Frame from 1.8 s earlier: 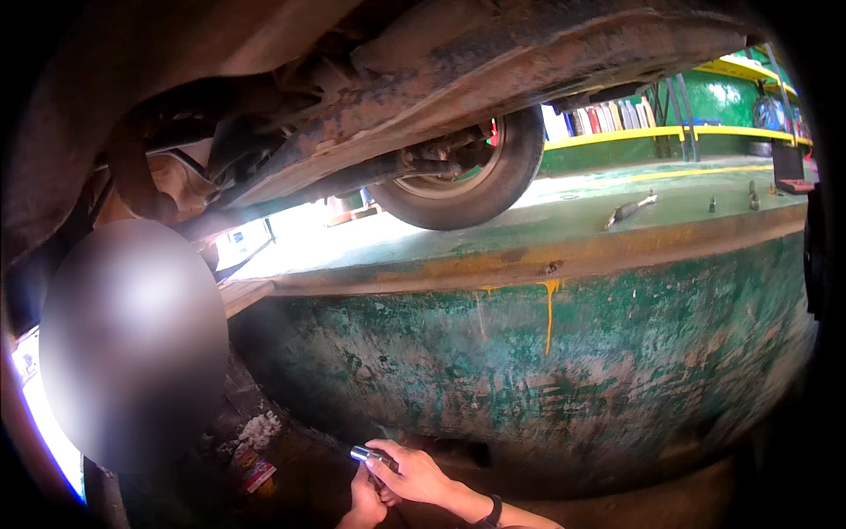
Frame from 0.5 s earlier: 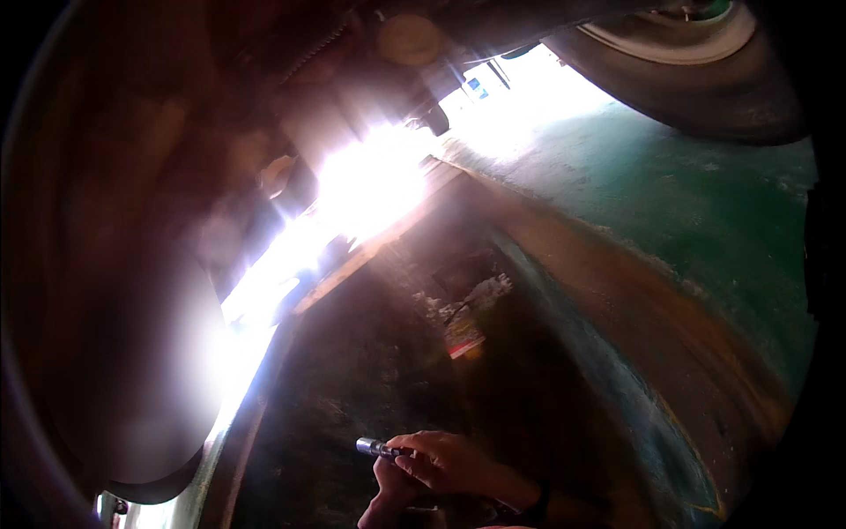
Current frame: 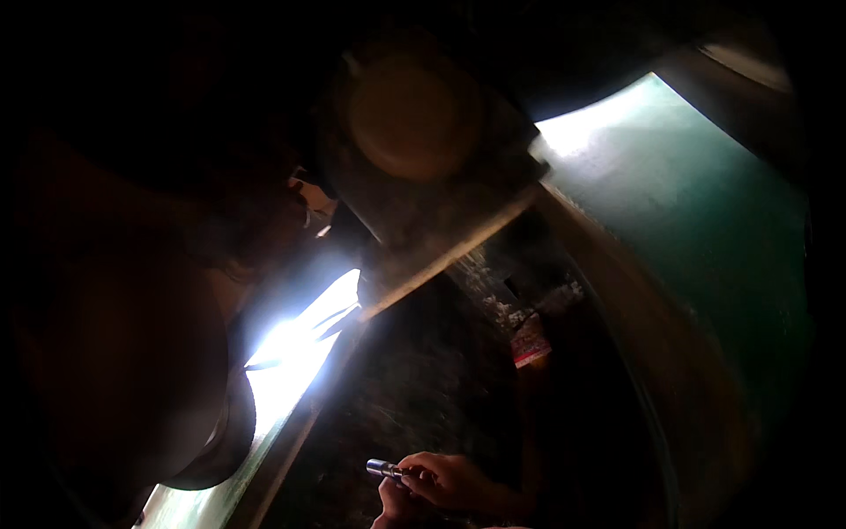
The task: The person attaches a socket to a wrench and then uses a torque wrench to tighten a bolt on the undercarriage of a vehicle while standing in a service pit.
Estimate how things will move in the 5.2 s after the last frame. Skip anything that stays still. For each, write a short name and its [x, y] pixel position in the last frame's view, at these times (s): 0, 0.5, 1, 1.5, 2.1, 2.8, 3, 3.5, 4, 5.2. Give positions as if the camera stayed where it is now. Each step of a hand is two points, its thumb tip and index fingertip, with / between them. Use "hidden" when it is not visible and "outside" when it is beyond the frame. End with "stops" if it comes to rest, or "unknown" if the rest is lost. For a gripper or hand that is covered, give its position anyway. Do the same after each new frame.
long chrome torque wrench: [397, 476] [400, 470] [395, 468] [373, 488] [376, 482] [387, 466] [379, 467] [385, 474] [414, 469] [444, 491]
short chrome socket: [374, 466] [377, 458] [371, 456] [343, 471] [346, 466] [358, 451] [351, 454] [358, 460] [390, 456] [433, 466]
left hand: [396, 469]/[417, 483] [392, 465]/[409, 482] [391, 463]/[402, 481] [379, 483]/[381, 496] [361, 468]/[382, 492] [375, 466]/[388, 460] [385, 456]/[393, 473] [384, 461]/[394, 487] [405, 462]/[422, 485] [434, 481]/[461, 494]
right hand: [407, 477]/[404, 463] [410, 469]/[413, 456] [404, 469]/[408, 454] [409, 452]/[403, 427] [431, 444]/[430, 431] [452, 423]/[450, 416] [440, 429]/[439, 423] [415, 452]/[410, 445] [429, 464]/[422, 446] [445, 501]/[453, 475]

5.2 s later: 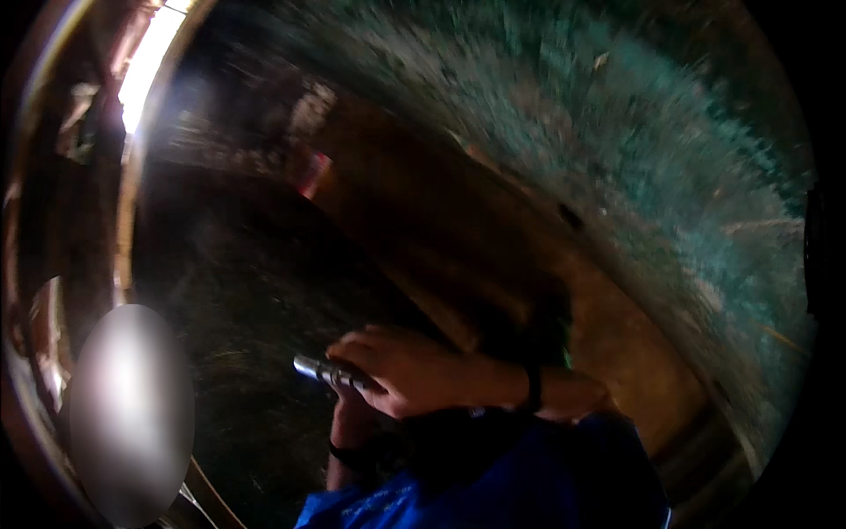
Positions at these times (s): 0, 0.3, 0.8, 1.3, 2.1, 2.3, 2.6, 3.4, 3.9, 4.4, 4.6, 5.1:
long chrome torque wrench: [348, 378] [366, 346] [357, 247] [357, 216] [366, 233] [375, 250] [412, 314] [578, 466] [621, 449] [609, 441] [580, 489] outside
short chrome socket: [305, 365] [331, 326] [345, 229] [361, 191] [379, 218] [388, 240] hidden hidden hidden [596, 441] [551, 484] hidden
left hand: [326, 375]/[366, 359] [353, 335]/[378, 328] [384, 244]/[391, 235] [406, 229]/[423, 220] [391, 240]/[408, 244] [398, 258]/[417, 259] [427, 314]/[439, 314] [577, 435]/[591, 436] [605, 428]/[621, 416] [593, 410]/[592, 414] [562, 435]/[545, 447] [531, 480]/[520, 473]
right hand: [362, 391]/[333, 357] [355, 346]/[341, 306] [336, 237]/[346, 200] [312, 186]/[339, 175] [330, 207]/[354, 208] [341, 231]/[371, 233] [386, 325]/[425, 331] [587, 474]/[646, 459] [622, 486]/[646, 477] [641, 506]/[667, 483] outside outside

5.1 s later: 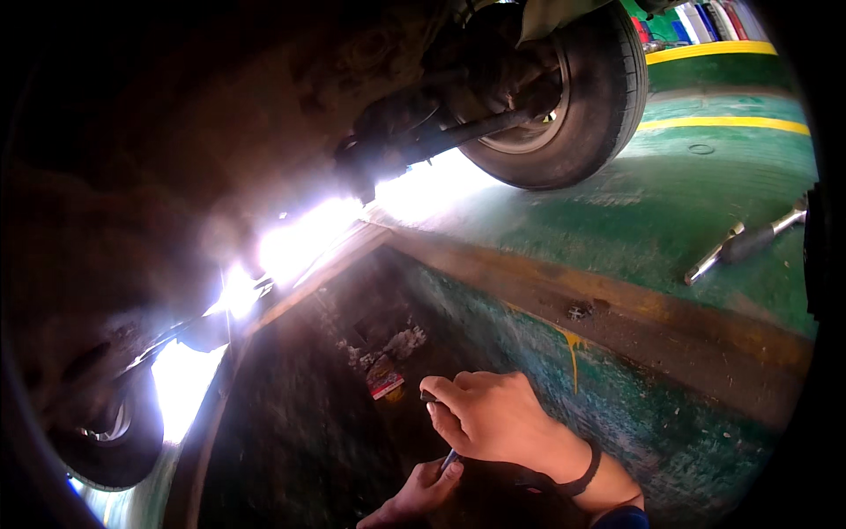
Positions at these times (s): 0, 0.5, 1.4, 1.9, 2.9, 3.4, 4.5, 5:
long chrome torque wrench: [451, 459] [423, 446] [422, 455] [380, 479] [408, 501] [410, 495] [424, 490] [421, 487]
short chrome socket: hidden hidden [406, 392] [339, 430] [360, 455] [367, 450] [382, 441] [381, 437]
left hand: [459, 463]/[456, 482] [427, 454]/[420, 480] [420, 471]/[415, 499] [383, 496]/[399, 523] [413, 514]/outside [415, 510]/outside [425, 507]/[447, 524] [423, 501]/[441, 522]
right hand: [440, 403]/[439, 386] [402, 383]/[403, 365] [379, 197]/[383, 165] [450, 10]/[461, 5] [475, 20]/[484, 19] [485, 18]/[494, 17] [476, 8]/[486, 10] [481, 9]/[492, 12]

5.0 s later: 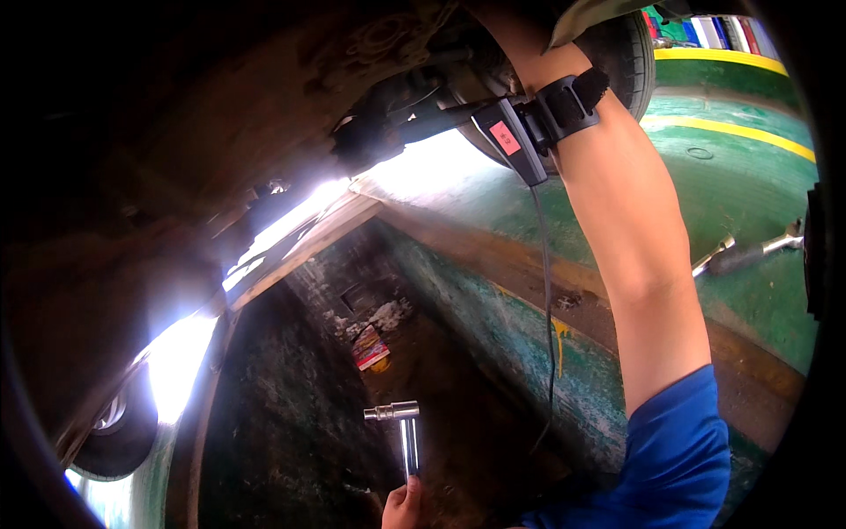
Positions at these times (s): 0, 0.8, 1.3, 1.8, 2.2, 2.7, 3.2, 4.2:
long chrome torque wrench: [411, 463] [428, 351] [482, 411] [486, 411] [513, 459] [492, 447] [513, 438] [460, 197]
short chrome socket: [371, 414] [384, 255] [465, 330] [420, 391] [389, 429] [465, 448] hidden hidden
left hand: [413, 477]/[430, 498] [426, 373]/[422, 407] [463, 415]/[469, 425] [482, 415]/[466, 388] [424, 444]/[407, 426] [472, 456]/[462, 450] [487, 426]/[476, 438] [463, 391]/[455, 407]
right hand: outside [435, 130]/[437, 149] [506, 325]/[497, 339] [483, 374]/[478, 386] [513, 408]/[513, 418] [498, 420]/[499, 427] [496, 413]/[500, 414] [433, 250]/[433, 266]

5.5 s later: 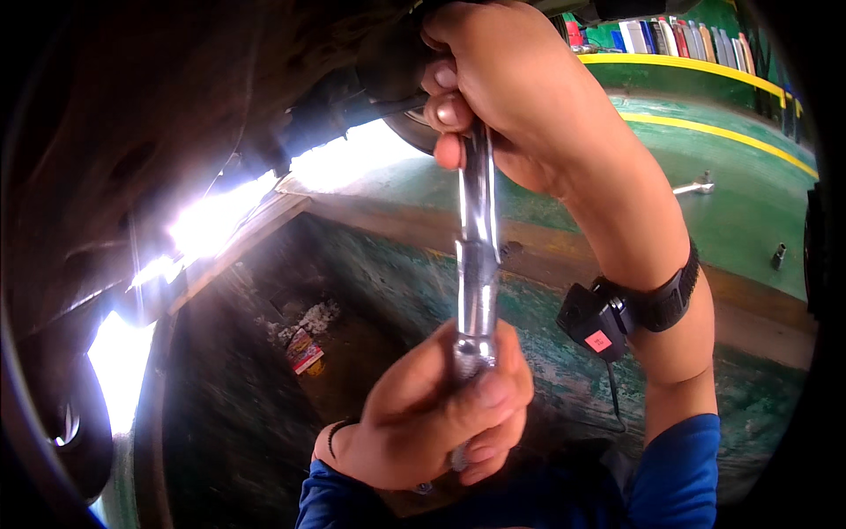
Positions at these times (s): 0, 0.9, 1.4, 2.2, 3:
long chrome torque wrench: [477, 225] [398, 230] [523, 188] [305, 232] [328, 234]
left hand: [500, 381]/[512, 358] [362, 413]/[447, 364] [547, 305]/[554, 303] [244, 357]/[337, 390] [298, 335]/[360, 335]
right hand: [421, 31]/[415, 67] [363, 15]/[364, 36] [472, 61]/[494, 94] [347, 7]/[317, 30] [315, 95]/[335, 87]

